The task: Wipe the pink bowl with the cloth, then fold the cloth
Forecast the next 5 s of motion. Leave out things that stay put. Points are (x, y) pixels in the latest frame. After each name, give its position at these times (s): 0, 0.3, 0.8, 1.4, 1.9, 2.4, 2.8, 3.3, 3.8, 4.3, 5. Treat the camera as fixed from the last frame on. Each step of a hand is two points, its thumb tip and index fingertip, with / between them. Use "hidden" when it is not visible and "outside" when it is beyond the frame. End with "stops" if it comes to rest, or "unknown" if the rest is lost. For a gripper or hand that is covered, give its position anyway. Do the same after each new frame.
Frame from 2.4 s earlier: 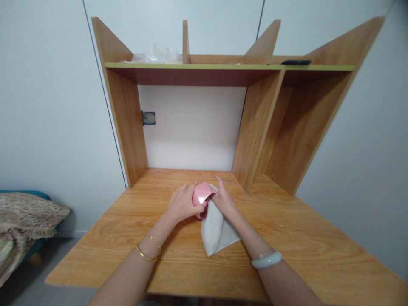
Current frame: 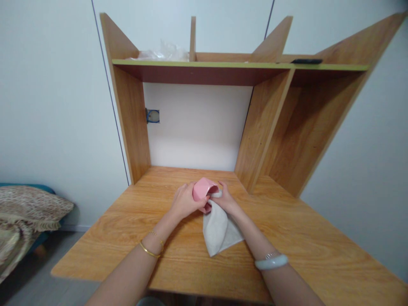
pink faceted bowl: (205, 190) (204, 191) (205, 183) (207, 187) (205, 190) (204, 190) (210, 182) (208, 187) (205, 189) (189, 180) (191, 175)
light grey cloth: (220, 227) (219, 228) (217, 224) (218, 227) (218, 227) (217, 227) (216, 225) (217, 225) (218, 224) (215, 225) (201, 215)
left hand: (207, 198)/(199, 185) (206, 197)/(198, 184) (204, 191)/(196, 176) (208, 200)/(199, 184) (205, 202)/(197, 189) (205, 195)/(197, 179) (211, 197)/(204, 179) (208, 202)/(201, 184) (206, 201)/(199, 186) (186, 178)/(185, 182) (185, 174)/(187, 177)
right hand: (207, 197)/(217, 182) (208, 195)/(214, 180) (213, 187)/(217, 178) (207, 192)/(216, 180) (210, 194)/(219, 176) (213, 191)/(219, 176) (212, 187)/(212, 181) unknown

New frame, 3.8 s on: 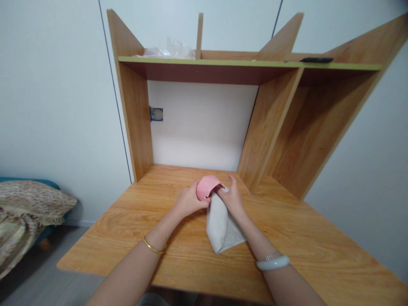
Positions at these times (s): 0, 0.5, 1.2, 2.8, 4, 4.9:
pink faceted bowl: (208, 188) (192, 178) (194, 174) (265, 200) stops
light grey cloth: (222, 224) (219, 224) (206, 214) stops
left hand: (209, 200)/(202, 185) (189, 177)/(188, 180) (188, 172)/(190, 176) (198, 180)/(200, 182) (196, 181)/(199, 184) (190, 193)/(191, 195)
right hand: (216, 187)/(228, 175) (213, 189)/(218, 183) (197, 182)/(195, 183) (275, 201)/(277, 207) (266, 193)/(272, 192) (219, 201)/(223, 205)

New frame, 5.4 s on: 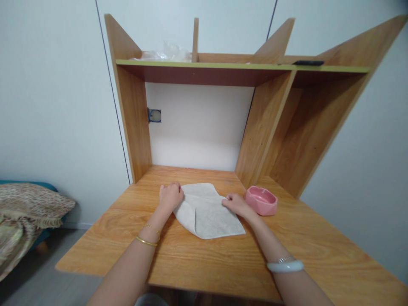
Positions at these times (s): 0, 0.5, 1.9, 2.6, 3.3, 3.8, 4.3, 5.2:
left hand: (180, 190)/(180, 191) (177, 190)/(176, 188) (176, 189)/(174, 186) (180, 189)/(180, 181) (180, 189)/(184, 178) (174, 193)/(176, 182) (187, 209)/(189, 203) (170, 230)/(168, 227)
right hand: (224, 202)/(228, 204) (230, 197)/(233, 201) stops

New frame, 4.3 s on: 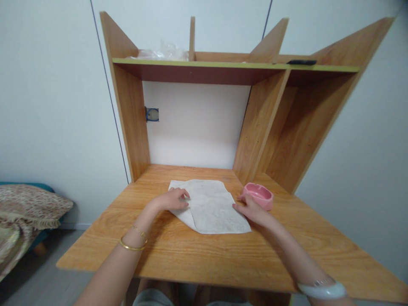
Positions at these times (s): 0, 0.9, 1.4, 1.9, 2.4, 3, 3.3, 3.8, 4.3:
light grey cloth: (208, 207) (207, 214) (204, 208) (201, 202) (203, 202) (201, 202) (201, 202) (184, 204) (181, 205)
left hand: (186, 206)/(188, 200) (170, 227)/(167, 223) (174, 195)/(170, 195) (172, 189)/(172, 186) (185, 191)/(185, 191) (197, 221)/(200, 223) (199, 229)/(202, 222) (206, 232)/(209, 233) (203, 240)/(208, 240)

